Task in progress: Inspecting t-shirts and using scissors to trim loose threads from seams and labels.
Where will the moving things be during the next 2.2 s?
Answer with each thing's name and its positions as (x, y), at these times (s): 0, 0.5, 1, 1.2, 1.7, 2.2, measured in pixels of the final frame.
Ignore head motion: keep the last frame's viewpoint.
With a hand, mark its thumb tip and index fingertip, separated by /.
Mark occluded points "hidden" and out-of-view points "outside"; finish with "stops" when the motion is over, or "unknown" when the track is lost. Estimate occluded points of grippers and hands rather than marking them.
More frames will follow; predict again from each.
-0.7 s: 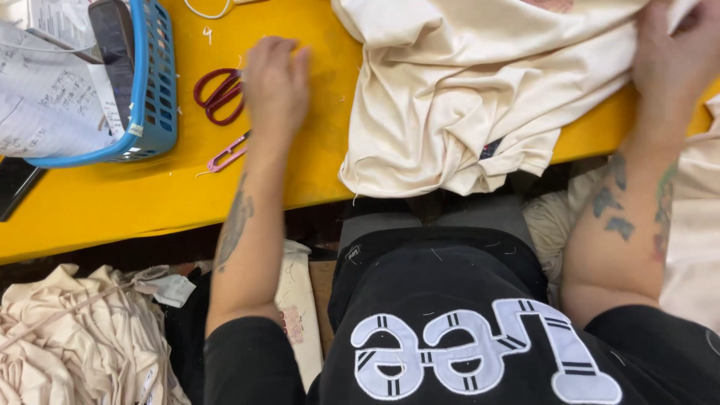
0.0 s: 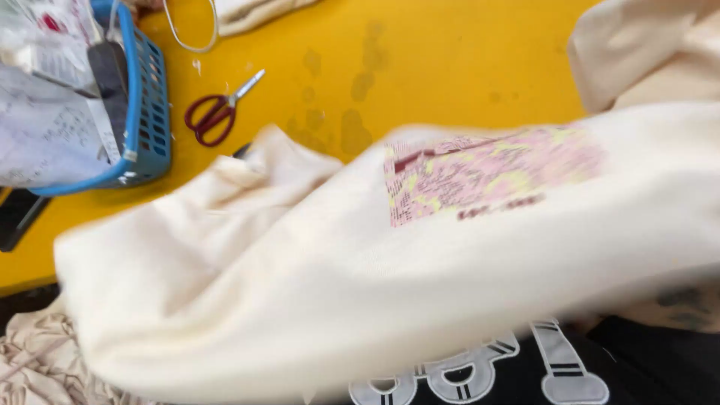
cream FUBU t-shirt: (382, 242) (399, 166) (435, 103) (430, 134) (422, 135) (422, 132)
left hand: (228, 292)/(239, 252) (106, 95)/(105, 86) (245, 201)/(256, 184) (274, 165)/(274, 147) (378, 53)/(375, 24) (366, 53)/(366, 17)

